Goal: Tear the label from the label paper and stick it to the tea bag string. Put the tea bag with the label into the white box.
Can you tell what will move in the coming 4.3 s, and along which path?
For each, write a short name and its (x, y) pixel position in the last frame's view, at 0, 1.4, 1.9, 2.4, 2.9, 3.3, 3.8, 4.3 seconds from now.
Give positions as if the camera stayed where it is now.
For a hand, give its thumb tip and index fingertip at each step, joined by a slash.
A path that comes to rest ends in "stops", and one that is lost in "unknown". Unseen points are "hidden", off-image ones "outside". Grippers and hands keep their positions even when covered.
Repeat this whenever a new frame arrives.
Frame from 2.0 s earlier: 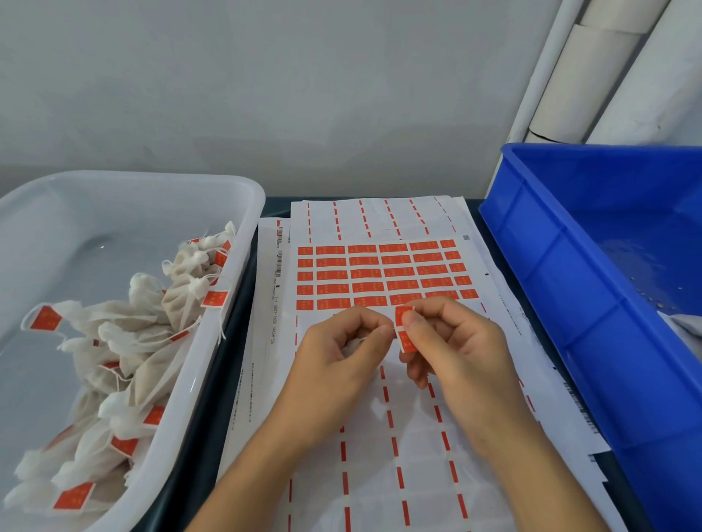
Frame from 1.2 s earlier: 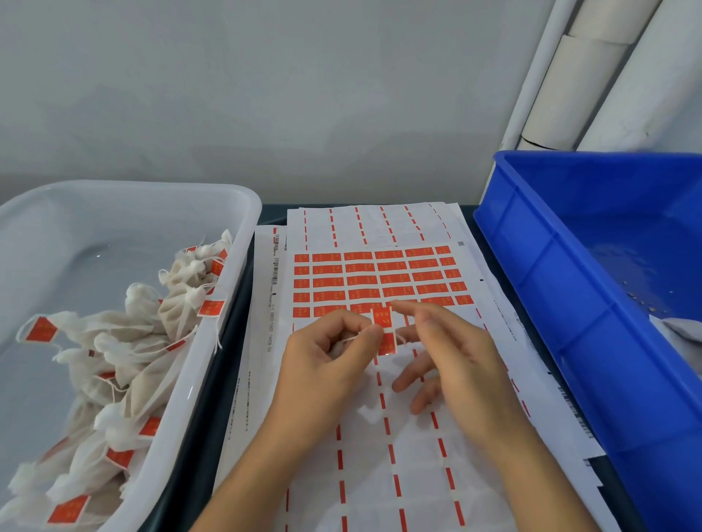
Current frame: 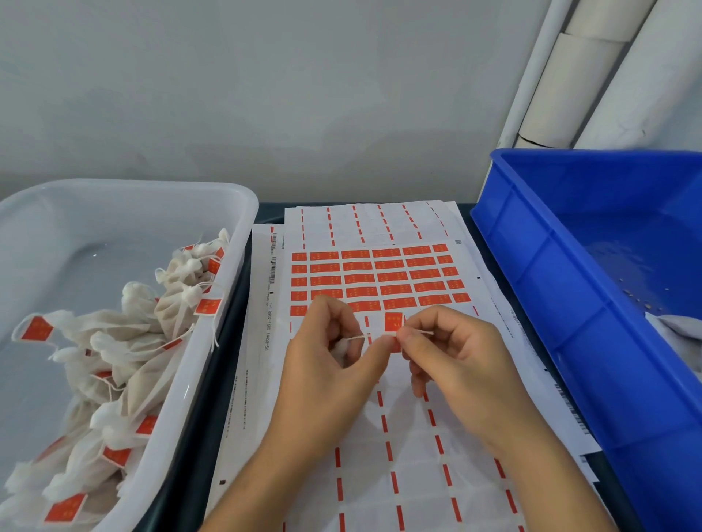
white cloth tea bag: (341, 350) (338, 349) (335, 350) (321, 334) (133, 274) (167, 307) (169, 314) (169, 314)
red sticker label: (394, 328) (389, 343) (384, 341) (355, 311) (147, 185) (191, 308) stops
left hand: (392, 339)/(363, 343) (379, 331)/(384, 338) (375, 331)/(379, 348) (346, 309)/(355, 314) (122, 226)/(125, 221) (156, 302)/(162, 288) (425, 375)/(444, 367) (686, 433)/outside
right hand: (399, 332)/(394, 337) (392, 331)/(392, 319) (387, 338)/(378, 325) (354, 298)/(348, 298) (161, 161)/(152, 165) (204, 235)/(229, 281) (438, 381)/(423, 369) outside

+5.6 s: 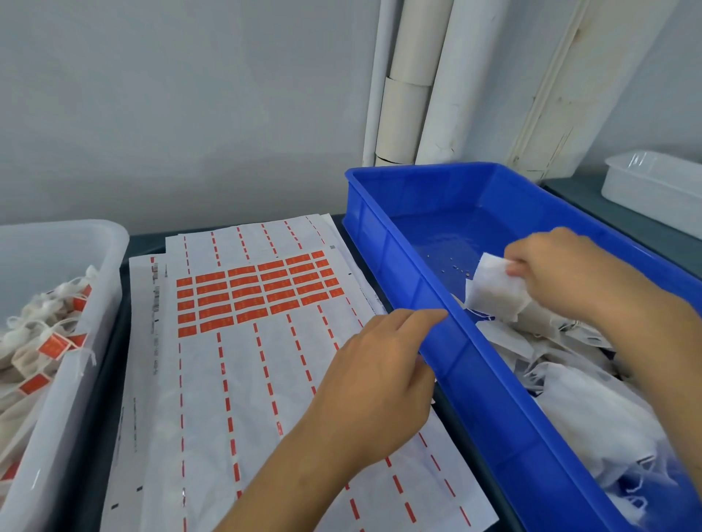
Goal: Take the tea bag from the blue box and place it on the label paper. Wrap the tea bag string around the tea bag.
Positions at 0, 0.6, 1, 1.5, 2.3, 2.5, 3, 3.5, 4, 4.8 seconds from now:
white cloth tea bag: (499, 290) (297, 318) (243, 383) (233, 377) (238, 371) (236, 373) (228, 368) (224, 368) (228, 371) (215, 369)
left hand: (430, 351)/(447, 301) (302, 295)/(308, 295) (239, 353)/(247, 368) (248, 345)/(260, 370) (259, 360)/(266, 372) (256, 355)/(261, 370) (246, 349)/(250, 356) (246, 355)/(257, 359) (242, 346)/(260, 366) (247, 351)/(252, 338)
right hand: (522, 263)/(538, 281) (292, 283)/(292, 299) (267, 332)/(269, 337) (291, 278)/(291, 285) (246, 337)/(244, 341) (247, 340)/(244, 344) (252, 351)/(246, 356) (244, 350)/(238, 345) (248, 359)/(244, 341) (250, 356)/(249, 353)

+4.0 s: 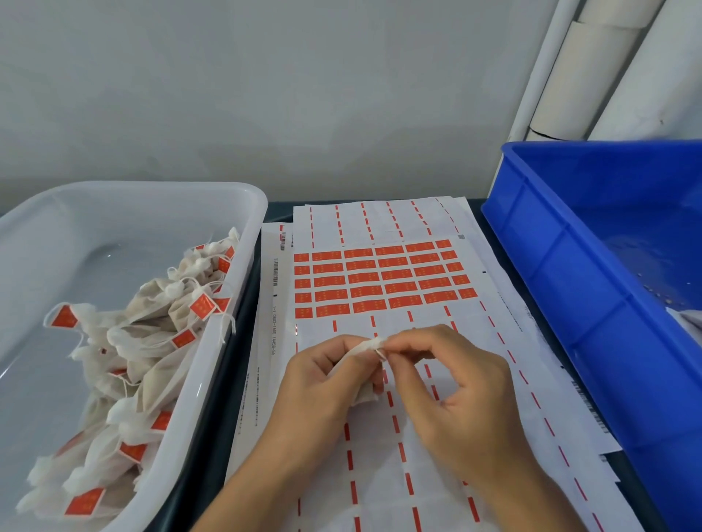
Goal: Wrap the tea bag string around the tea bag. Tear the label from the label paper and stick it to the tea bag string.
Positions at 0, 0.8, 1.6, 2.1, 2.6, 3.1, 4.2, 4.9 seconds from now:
white cloth tea bag: (360, 371) (348, 366) (346, 380) (336, 375) (344, 377) (346, 376) (342, 376) (331, 375)
red sticker label: (463, 293) (463, 293) (463, 293) (455, 287) (447, 282) (444, 282) (437, 287) (508, 244)
left hand: (375, 343)/(393, 372) (385, 353)/(390, 337) (383, 360)/(387, 368) (369, 350)/(374, 352) (375, 352)/(379, 350) (373, 352)/(377, 362) (372, 350)/(379, 356) (364, 342)/(373, 344)
right hand: (385, 363)/(384, 341) (388, 360)/(389, 357) (423, 349)/(424, 348) (432, 287)/(459, 287) (417, 286)/(445, 285) (434, 279)/(443, 293) (428, 279)/(442, 290) (517, 231)/(518, 241)

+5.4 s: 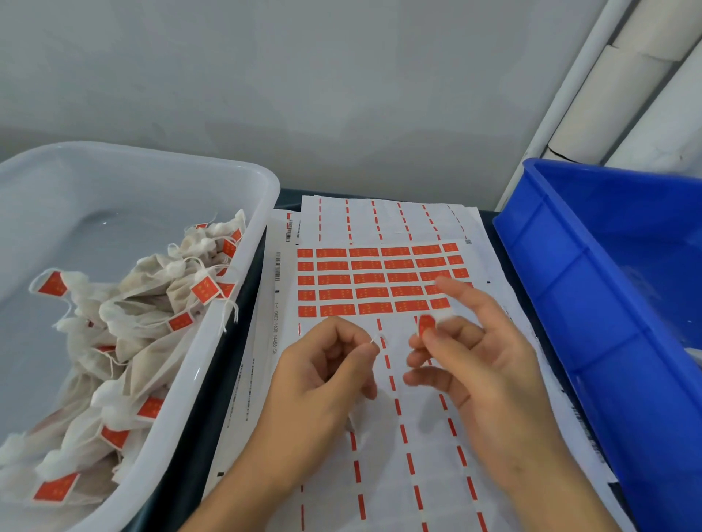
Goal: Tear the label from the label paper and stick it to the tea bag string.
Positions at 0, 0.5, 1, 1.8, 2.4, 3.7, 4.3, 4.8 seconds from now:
white cloth tea bag: (342, 396) (354, 419) (352, 420) (354, 406) (359, 417) (345, 387) (334, 382) (334, 380)
red sticker label: (427, 326) (411, 343) (397, 344) (375, 333) (387, 353) (403, 350) (393, 344) (393, 359)
left hand: (373, 343)/(379, 363) (381, 351)/(393, 358) (377, 348)/(390, 361) (367, 335)/(370, 350) (384, 356)/(386, 363) (405, 370)/(410, 351) (398, 367)/(395, 349) (395, 361)/(384, 358)
right hand: (421, 328)/(427, 295) (397, 347)/(398, 353) (391, 357)/(385, 362) (382, 363)/(372, 332) (399, 355)/(395, 359) (408, 355)/(398, 365) (412, 351)/(405, 349) (414, 346)/(402, 343)

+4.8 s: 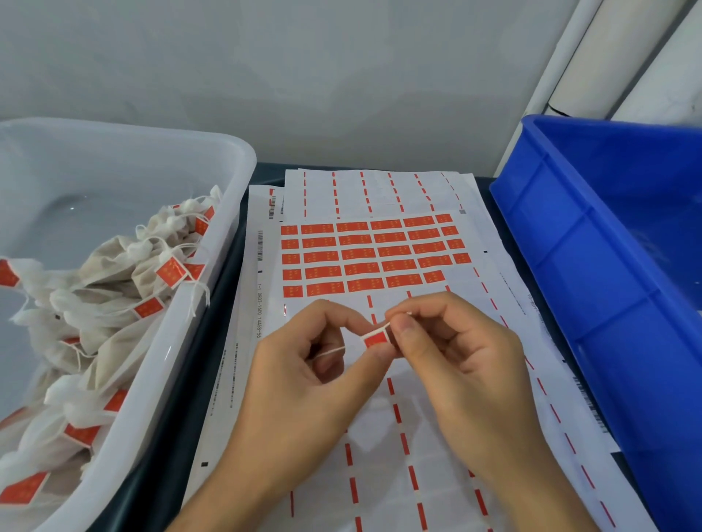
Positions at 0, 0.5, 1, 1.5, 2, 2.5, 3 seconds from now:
red sticker label: (377, 339) (381, 345) (375, 345) (381, 350) (386, 353) (386, 359) hidden
left hand: (382, 341)/(371, 338) (363, 336)/(373, 339) (364, 330)/(375, 341) (370, 343)/(369, 338) (365, 349)/(369, 341) (364, 348)/(366, 351) (367, 355)/(361, 342)
right hand: (402, 323)/(389, 321) (403, 324)/(392, 323) (380, 341)/(380, 322) (383, 353)/(377, 316) (389, 339)/(383, 343) (384, 351)/(381, 360) (389, 343)/(385, 351)

